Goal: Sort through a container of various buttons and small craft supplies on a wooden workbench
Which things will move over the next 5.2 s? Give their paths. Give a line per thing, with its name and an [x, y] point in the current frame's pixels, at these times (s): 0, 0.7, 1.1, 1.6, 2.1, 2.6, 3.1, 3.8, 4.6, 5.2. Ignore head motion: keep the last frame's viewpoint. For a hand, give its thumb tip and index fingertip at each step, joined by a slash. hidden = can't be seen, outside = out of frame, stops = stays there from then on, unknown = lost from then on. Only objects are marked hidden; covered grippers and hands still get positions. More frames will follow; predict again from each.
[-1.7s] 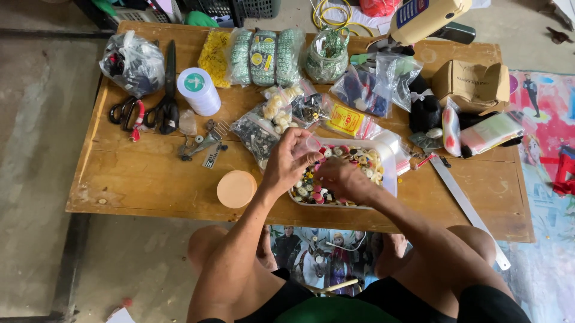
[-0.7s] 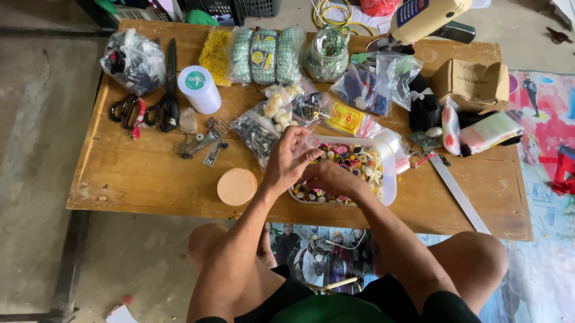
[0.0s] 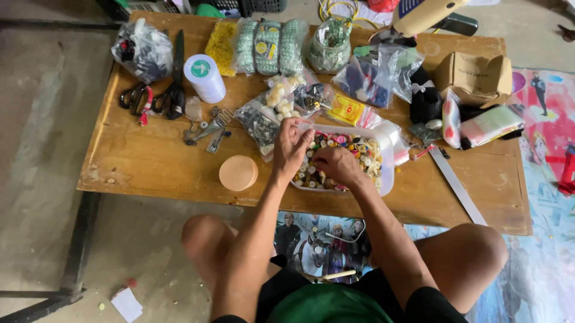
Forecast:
small clear zip bag: [302, 132] [293, 138] [289, 138] [287, 137] [287, 137] [288, 136] [287, 137] [298, 143] [310, 148] [294, 140]
left hand: [312, 130]/[303, 122] [297, 135]/[293, 129] [290, 134]/[287, 127] [291, 134]/[284, 125] [293, 135]/[286, 126] [292, 134]/[286, 125] [292, 134]/[285, 126] [309, 142]/[298, 128] [328, 154]/[315, 133] [308, 142]/[289, 126]
right hand: [314, 165]/[313, 160] [318, 157]/[319, 156] [306, 173]/[305, 163] [312, 157]/[314, 153] [318, 160]/[317, 156] [322, 144]/[318, 137] [317, 154]/[314, 146] [310, 157]/[316, 152] [322, 144]/[318, 135] [310, 153]/[315, 149]

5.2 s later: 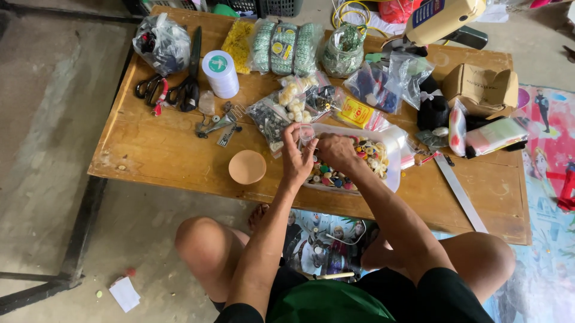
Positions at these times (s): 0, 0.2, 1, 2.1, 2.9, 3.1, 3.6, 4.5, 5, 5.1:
small clear zip bag: [305, 136] [304, 137] [324, 145] [302, 136] [310, 138] [309, 137] [329, 144] [322, 140] [330, 140] [332, 141]
left hand: [318, 139]/[300, 123] [317, 139]/[301, 123] [338, 155]/[328, 133] [309, 135]/[300, 126] [317, 141]/[306, 127] [317, 139]/[305, 125] [336, 150]/[328, 135] [333, 148]/[321, 131] [339, 151]/[332, 128] [339, 153]/[334, 132]
right hand: [317, 152]/[321, 149] [318, 152]/[320, 148] [340, 138]/[339, 135] [343, 152]/[342, 150] [344, 155]/[341, 156] [360, 152]/[354, 154] [346, 150]/[347, 147] [343, 163]/[346, 157] [347, 158]/[344, 157] [352, 152]/[349, 148]

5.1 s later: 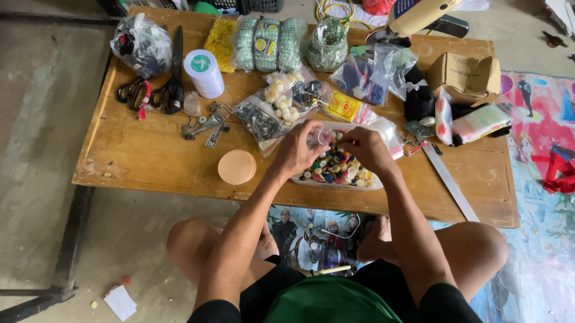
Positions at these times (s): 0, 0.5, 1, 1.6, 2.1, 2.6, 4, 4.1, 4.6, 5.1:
small clear zip bag: [321, 137] [318, 143] [312, 136] [321, 143] [290, 132] [293, 128] [298, 132] [299, 133] [318, 142] [301, 134]
left hand: [328, 148]/[322, 128] [328, 155]/[325, 134] [323, 143]/[311, 126] [332, 154]/[329, 133] [303, 133]/[289, 120] [306, 132]/[291, 117] [308, 135]/[295, 121] [309, 136]/[295, 122] [327, 153]/[322, 132] [311, 137]/[299, 123]
right hand: [342, 147]/[339, 143] [331, 142]/[329, 137] [325, 149]/[327, 147] [334, 141]/[335, 136] [305, 150]/[303, 151] [337, 146]/[328, 151] [315, 146]/[315, 145] [316, 146]/[318, 145] [332, 143]/[332, 135] [322, 155]/[319, 149]

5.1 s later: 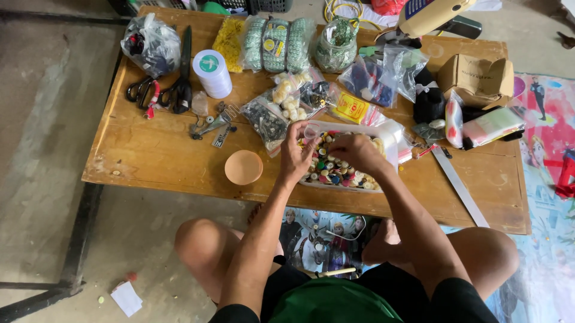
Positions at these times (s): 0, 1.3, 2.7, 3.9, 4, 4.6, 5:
right hand: [330, 156]/[326, 151] [337, 145]/[336, 143] [326, 155]/[319, 154] [346, 136]/[337, 137] [345, 141]/[337, 141] [336, 144]/[328, 141] [342, 152]/[335, 148]

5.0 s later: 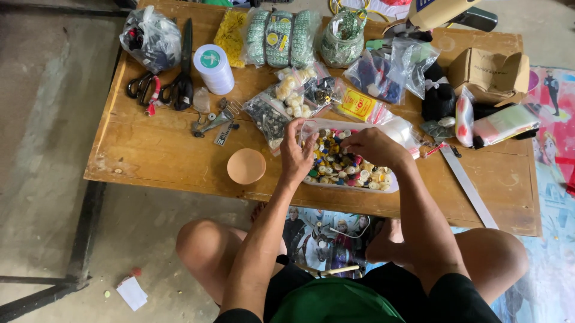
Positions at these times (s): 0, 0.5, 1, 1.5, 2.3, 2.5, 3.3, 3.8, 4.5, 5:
right hand: [346, 150]/[339, 146] [342, 149]/[329, 147] [331, 176]/[320, 179] [357, 144]/[347, 140] [355, 149]/[342, 146] [328, 177]/[317, 178] [309, 174]/[300, 174] [323, 159]/[319, 157] [315, 166]/[317, 161] [314, 167]/[313, 164]

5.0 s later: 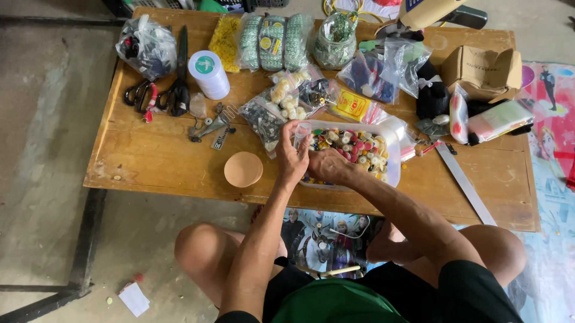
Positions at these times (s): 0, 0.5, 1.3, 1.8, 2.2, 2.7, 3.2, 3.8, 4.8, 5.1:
small clear zip bag: [301, 135] [312, 138] [307, 136] [305, 134] [316, 140] [310, 137] [309, 137] [305, 136] stops
left hand: [311, 135]/[298, 122] [324, 145]/[311, 127] [316, 137]/[306, 124] [318, 138]/[303, 125] [330, 149]/[316, 130] [323, 142]/[309, 126] [322, 142]/[308, 127] [316, 138]/[303, 124] [312, 136]/[301, 122] [311, 135]/[300, 122]
right hand: [311, 168]/[311, 165] [332, 152]/[332, 147] [336, 131]/[336, 130] [329, 153]/[333, 155] [336, 132]/[336, 128] [338, 143]/[336, 140] [340, 149]/[331, 149] [348, 144]/[345, 149] [334, 157]/[328, 156] [340, 141]/[333, 139]

